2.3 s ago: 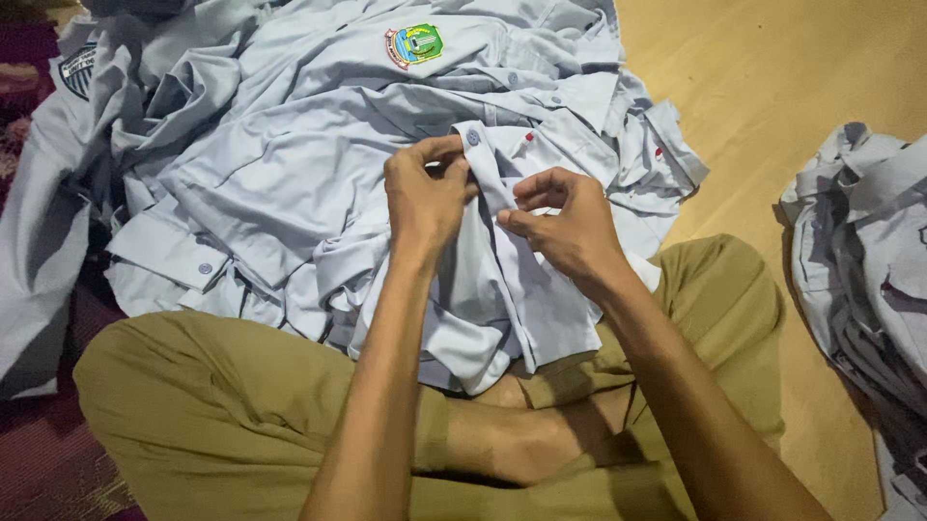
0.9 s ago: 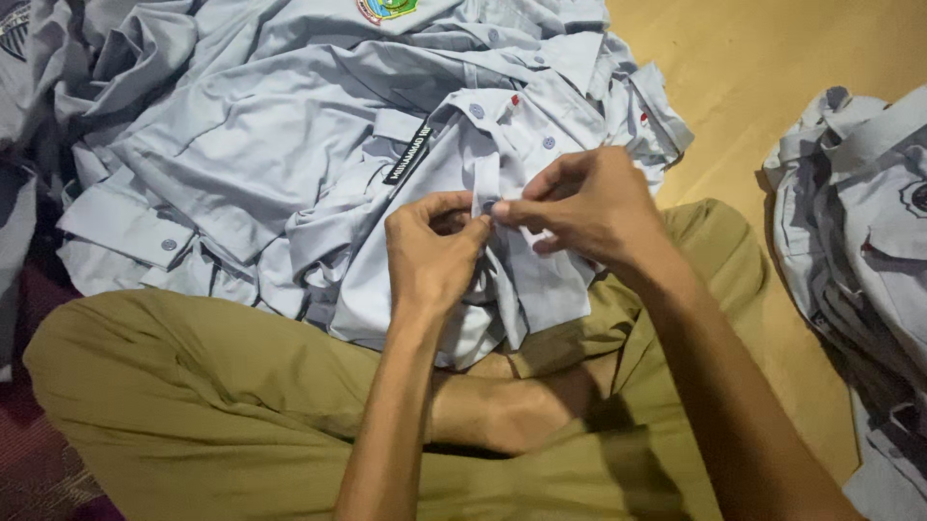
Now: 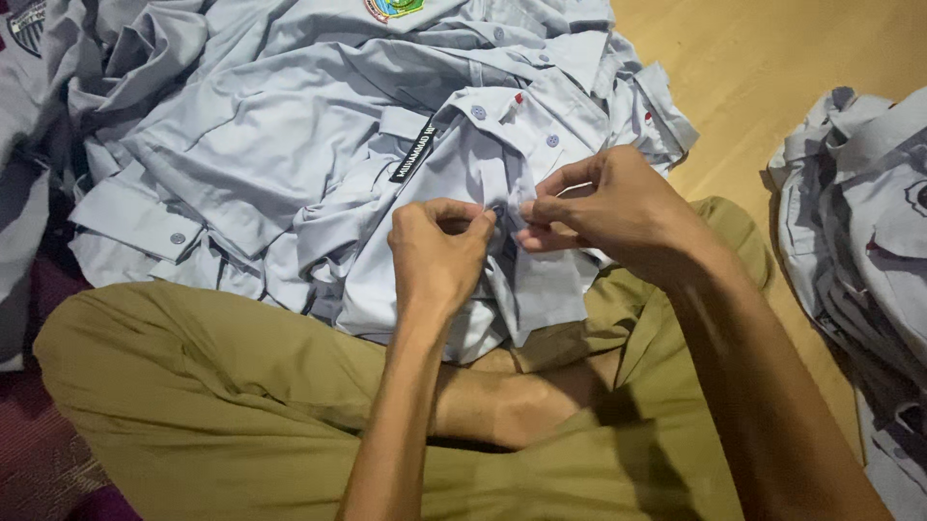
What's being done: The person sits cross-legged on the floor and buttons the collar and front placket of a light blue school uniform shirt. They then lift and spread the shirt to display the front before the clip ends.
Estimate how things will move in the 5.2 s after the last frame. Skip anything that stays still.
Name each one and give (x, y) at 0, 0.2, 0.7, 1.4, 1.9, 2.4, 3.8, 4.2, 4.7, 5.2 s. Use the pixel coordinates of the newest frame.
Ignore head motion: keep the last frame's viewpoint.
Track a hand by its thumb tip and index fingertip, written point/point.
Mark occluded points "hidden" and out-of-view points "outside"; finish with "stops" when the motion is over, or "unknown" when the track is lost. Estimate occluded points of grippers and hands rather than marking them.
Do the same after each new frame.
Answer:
left hand: (490, 217)/(484, 218) (489, 210)/(487, 215) (494, 200)/(494, 206) (490, 200)/(491, 208) (497, 196)/(497, 207) (488, 198)/(491, 204) (499, 193)/(496, 196) (475, 191)/(485, 194) (470, 192)/(476, 192) (469, 194)/(476, 198)
right hand: (523, 211)/(525, 217) (504, 203)/(510, 217) (505, 200)/(530, 201) (502, 195)/(513, 208) (501, 197)/(520, 201) (511, 184)/(505, 195) (489, 212)/(500, 202) (493, 211)/(496, 193) (498, 210)/(491, 198) (486, 193)/(495, 195)

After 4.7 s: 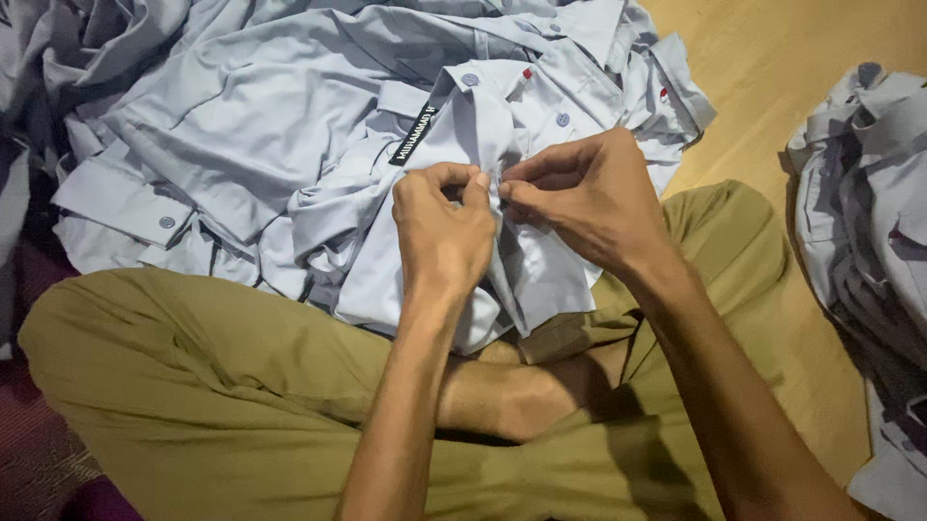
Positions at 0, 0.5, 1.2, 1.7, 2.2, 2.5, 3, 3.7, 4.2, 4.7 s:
left hand: (475, 177)/(481, 176) (474, 179)/(482, 182) (469, 183)/(475, 183) (462, 196)/(474, 202) (484, 178)/(494, 193) (485, 176)/(486, 191) (481, 167)/(480, 182) (476, 142)/(474, 143) (486, 138)/(480, 139) (466, 91)/(463, 96)
right hand: (506, 197)/(499, 184) (492, 178)/(502, 180) (485, 185)/(488, 183) (486, 200)/(481, 199) (505, 179)/(502, 187) (507, 183)/(503, 197) (513, 163)/(509, 170) (490, 160)/(498, 146) (483, 148)/(506, 113) (496, 193)/(525, 188)

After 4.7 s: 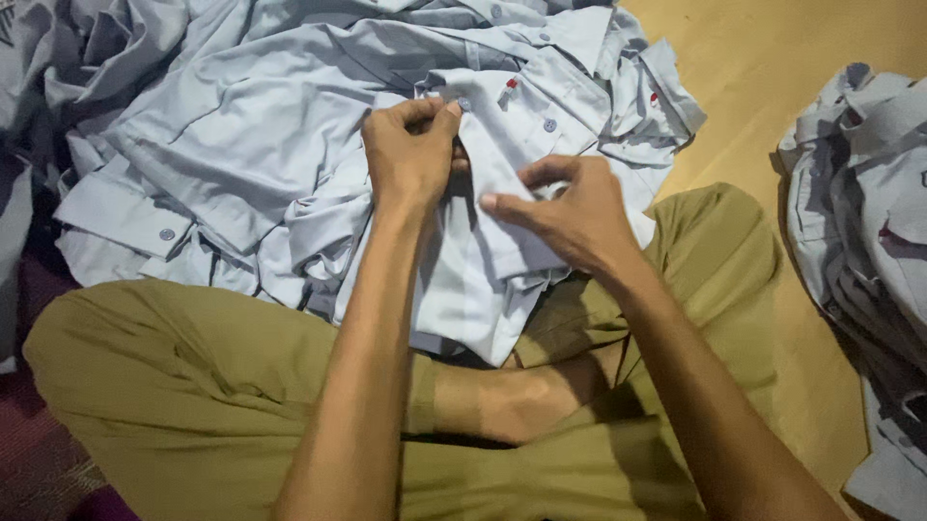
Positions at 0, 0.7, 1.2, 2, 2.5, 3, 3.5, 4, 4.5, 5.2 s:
light blue uniform shirt with black name tag: (475, 217) (476, 226) (477, 222) (488, 235) (488, 248) (487, 258) (479, 252) (470, 256) (461, 241) (426, 256)
left hand: (455, 104)/(453, 108) (489, 221)/(476, 214) (438, 171)/(450, 174) (481, 220)/(455, 187) (455, 207)/(483, 197) (472, 230)/(444, 211) (430, 183)/(422, 169) (415, 159)/(366, 141) (387, 122)/(354, 139) (295, 183)/(290, 201)
right hand: (486, 202)/(514, 197) (535, 165)/(550, 166) (586, 197)/(590, 173) (546, 208)/(518, 210) (514, 201)/(533, 175) (503, 175)/(512, 192) (508, 177)/(514, 166) (496, 156)/(504, 151) (478, 99)/(482, 78) (406, 127)/(403, 107)

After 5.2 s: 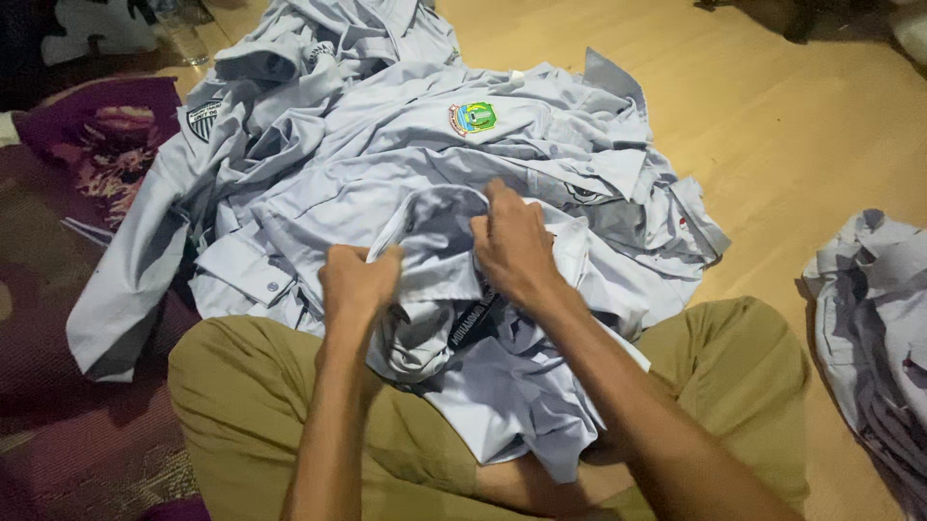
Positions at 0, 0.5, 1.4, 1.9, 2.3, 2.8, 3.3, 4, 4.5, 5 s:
light blue uniform shirt with black name tag: (485, 321) (481, 326) (480, 313) (460, 317) (464, 310) (459, 310) (464, 298) (464, 296) (478, 304) (475, 296)
left hand: (396, 251)/(386, 264) (342, 255)/(332, 254) (274, 248)/(278, 235) (211, 270)/(208, 258) (249, 255)/(189, 244) (302, 272)/(290, 264) (266, 251)/(271, 246) (284, 224)/(281, 234) (275, 218)/(255, 267) (276, 213)/(255, 235)
right hand: (485, 221)/(484, 206) (535, 195)/(527, 185) (627, 273)/(632, 262) (659, 269)/(678, 248) (614, 296)/(617, 310) (622, 289)/(620, 308) (679, 258)/(685, 259) (590, 290)/(611, 288) (695, 256)/(715, 271) (739, 269)/(761, 262)

